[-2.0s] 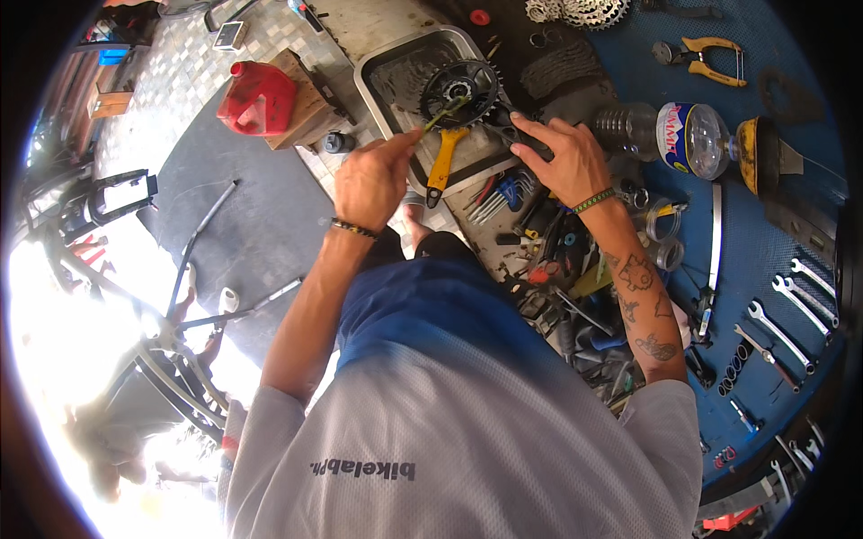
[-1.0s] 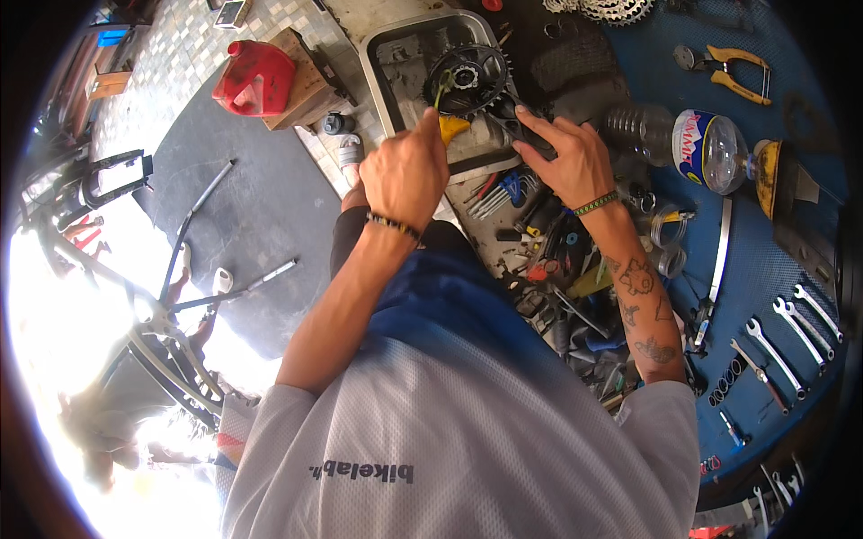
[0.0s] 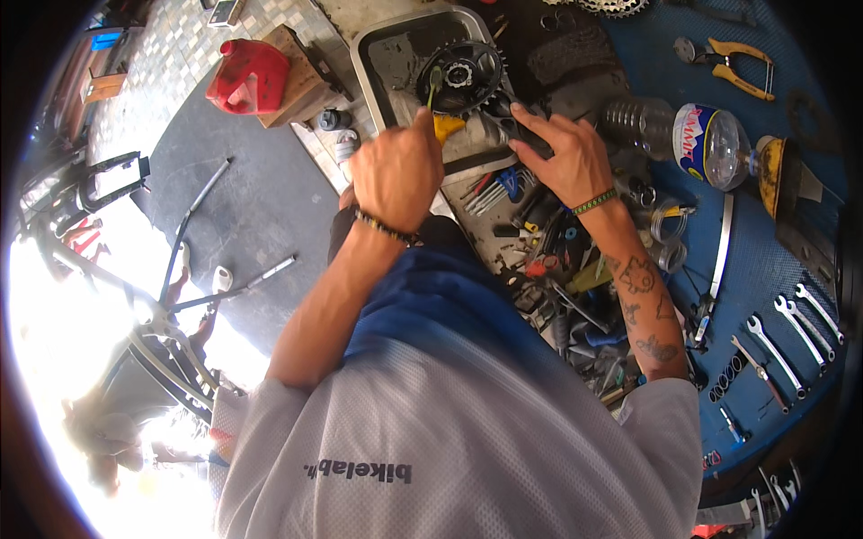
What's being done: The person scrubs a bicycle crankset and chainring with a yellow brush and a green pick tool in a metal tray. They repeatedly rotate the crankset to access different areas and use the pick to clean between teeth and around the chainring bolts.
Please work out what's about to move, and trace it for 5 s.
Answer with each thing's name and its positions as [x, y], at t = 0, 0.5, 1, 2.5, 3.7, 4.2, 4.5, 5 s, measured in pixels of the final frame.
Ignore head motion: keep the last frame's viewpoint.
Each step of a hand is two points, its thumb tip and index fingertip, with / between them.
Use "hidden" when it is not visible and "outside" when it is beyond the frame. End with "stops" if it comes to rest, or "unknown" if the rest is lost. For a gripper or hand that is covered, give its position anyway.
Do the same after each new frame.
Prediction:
thin green toothbrush-like pick tool: [430, 100] [434, 97] [425, 96] [448, 89] [435, 105] [447, 106] [407, 83] [434, 81]
left hand: [430, 132]/[423, 124] [431, 129]/[427, 119] [419, 114]/[418, 101] [443, 123]/[444, 113] [407, 127]/[414, 115] [434, 127]/[434, 114] [385, 90]/[396, 76] [408, 84]/[416, 73]

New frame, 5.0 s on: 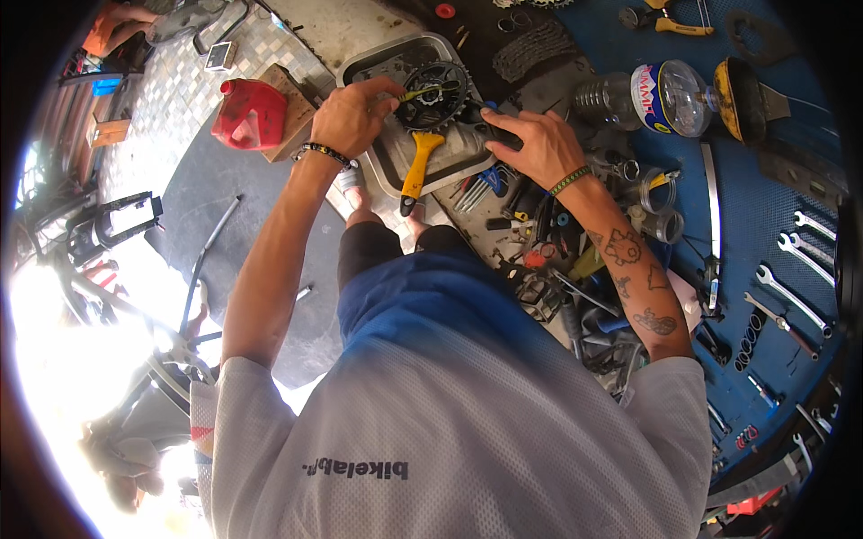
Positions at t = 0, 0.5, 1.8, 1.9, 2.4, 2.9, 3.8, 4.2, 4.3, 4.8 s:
bicycle crankset with chainring and pedal: [458, 105] [456, 105] [418, 101] [427, 100] [430, 103] [450, 91] [427, 84] [420, 91] [428, 90] [440, 87]
thin green toothbrush-like pick tool: [410, 94] [358, 87] [396, 123] [384, 133] [398, 133] [375, 107] [396, 137] [399, 126] [397, 129] [402, 123]
left hand: [387, 100]/[393, 90] [336, 102]/[341, 93] [380, 139]/[384, 125] [371, 147]/[373, 132] [385, 145]/[388, 133] [356, 123]/[360, 114] [407, 151]/[398, 127] [395, 142]/[398, 126] [390, 145]/[392, 130] [384, 144]/[384, 130]
right hand: [492, 146]/[486, 113] [494, 138]/[498, 102] [458, 142]/[428, 156] [457, 138]/[429, 156] [450, 140]/[427, 166] [464, 130]/[453, 153] [440, 128]/[417, 148] [444, 126]/[421, 152] [449, 128]/[423, 152] [463, 128]/[431, 140]

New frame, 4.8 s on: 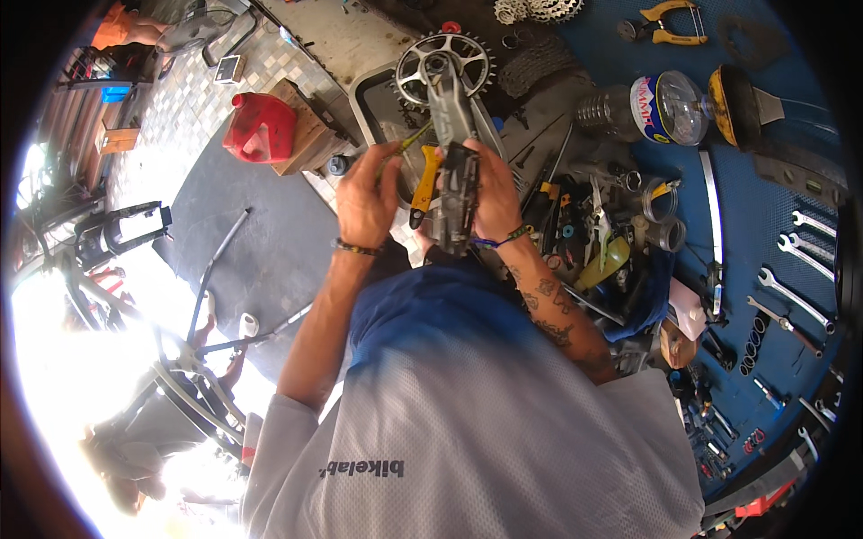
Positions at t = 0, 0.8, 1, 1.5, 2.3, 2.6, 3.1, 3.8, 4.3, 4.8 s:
bicycle crankset with chainring and pedal: [448, 104] [485, 107] [477, 108] [455, 121] [494, 123] [498, 132] [507, 131] [459, 113] [469, 110] [463, 97]
thin green toothbrush-like pick tool: [411, 139] [380, 128] [391, 127] [396, 87] [341, 83] [396, 36] [387, 41] stops
yellow-handled paintbrush: [426, 179] [426, 179] [426, 179] [426, 179] [426, 179] [426, 179] [419, 165] [331, 95] [344, 108] [341, 104]
left hand: [395, 159]/[395, 145] [356, 143]/[361, 133] [362, 138]/[368, 127] [370, 89]/[375, 78] [326, 85]/[328, 76] [383, 33]/[393, 19] [417, 171]/[435, 167] [394, 106]/[387, 114] [396, 114]/[392, 121] [366, 100]/[362, 99]
right hand: [471, 143]/[440, 155] [522, 140]/[491, 152] [516, 139]/[513, 162] [490, 147]/[503, 159] [529, 162]/[518, 185] [528, 185]/[501, 178] [554, 198]/[505, 175] [479, 155]/[452, 151] [488, 146]/[472, 142] [494, 149]/[518, 121]

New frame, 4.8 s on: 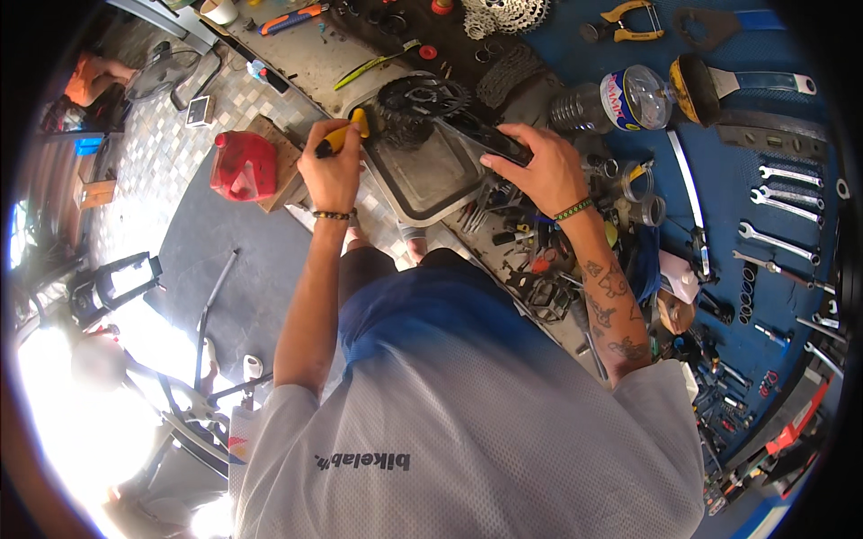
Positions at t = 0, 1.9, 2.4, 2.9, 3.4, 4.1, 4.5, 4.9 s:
yellow-handled paintbrush: [347, 132] [396, 146] [384, 137] [380, 147] [379, 144] [401, 172] [408, 168] [407, 164]
left hand: [357, 127]/[352, 126] [392, 140]/[388, 133] [386, 133]/[383, 126] [385, 137]/[378, 132] [388, 133]/[385, 134] [405, 177]/[402, 165] [409, 176]/[404, 165] [409, 158]/[403, 151]
right hand: [486, 159]/[503, 130] [490, 148]/[479, 112] stops

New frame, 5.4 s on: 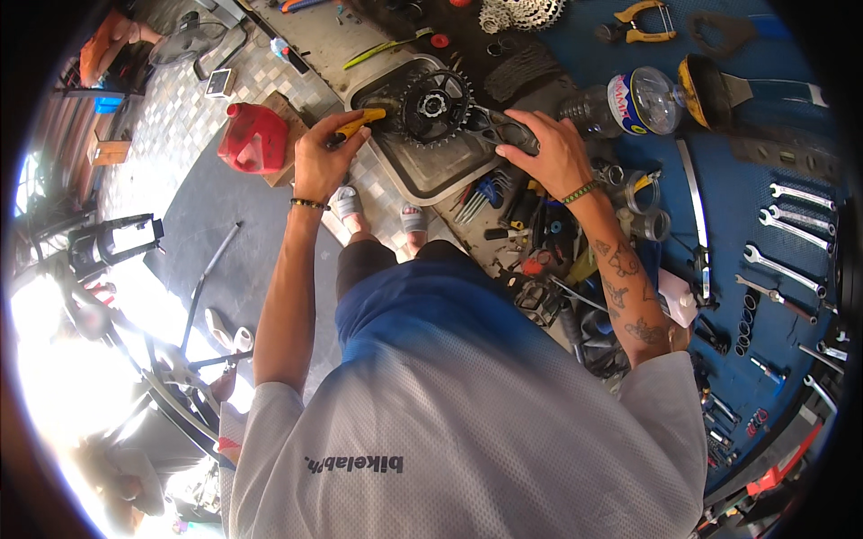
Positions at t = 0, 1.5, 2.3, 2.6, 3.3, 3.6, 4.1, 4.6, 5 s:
bicycle crankset with chainring and pedal: [465, 116] [455, 116] [484, 84] [450, 116] [479, 82] [435, 67] [430, 72] [447, 48] [462, 68]
thin green toothbrush-like pick tool: [382, 50] [456, 84] [484, 113] [467, 76] hidden hidden hidden [396, 140] [414, 123]
left hand: [359, 127]/[356, 113] [421, 72]/[436, 62] [456, 128]/[455, 134] [438, 44]/[445, 39] [460, 130]/[455, 129] [488, 109]/[480, 110] [458, 111]/[445, 113] [378, 162]/[374, 168] [403, 153]/[399, 141]
right hand: [503, 150]/[510, 113] [498, 157]/[508, 116] [503, 129]/[524, 97] [492, 145]/[500, 106] [510, 126]/[516, 92] [496, 96]/[497, 66] [489, 107]/[495, 73] [487, 108]/[504, 71] [484, 135]/[504, 94]

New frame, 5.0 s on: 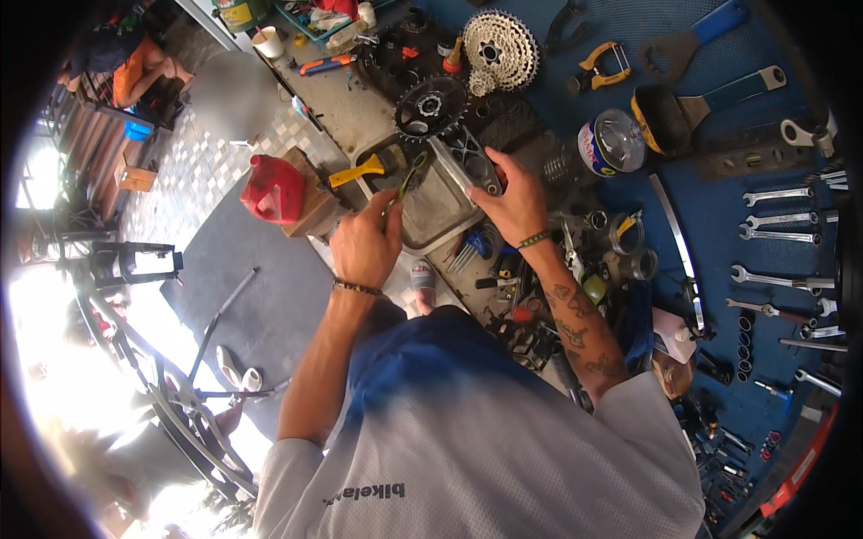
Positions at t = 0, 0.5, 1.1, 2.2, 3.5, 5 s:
bicycle crankset with chainring and pedal: [449, 131] [433, 137] [433, 143] [437, 132] [435, 137] [433, 142]
thin green toothbrush-like pick tool: [406, 181] [429, 179] [418, 173] [398, 174] [423, 176] [420, 148]
left hand: [398, 208]/[396, 197] [424, 209]/[419, 197] [392, 197]/[398, 181] [384, 198]/[381, 181] [412, 204]/[410, 194] [380, 155]/[396, 143]
right hand: [469, 190]/[487, 152] [454, 184]/[466, 144] [466, 188]/[468, 147] [472, 177]/[475, 135] [459, 179]/[465, 141] [476, 182]/[474, 143]

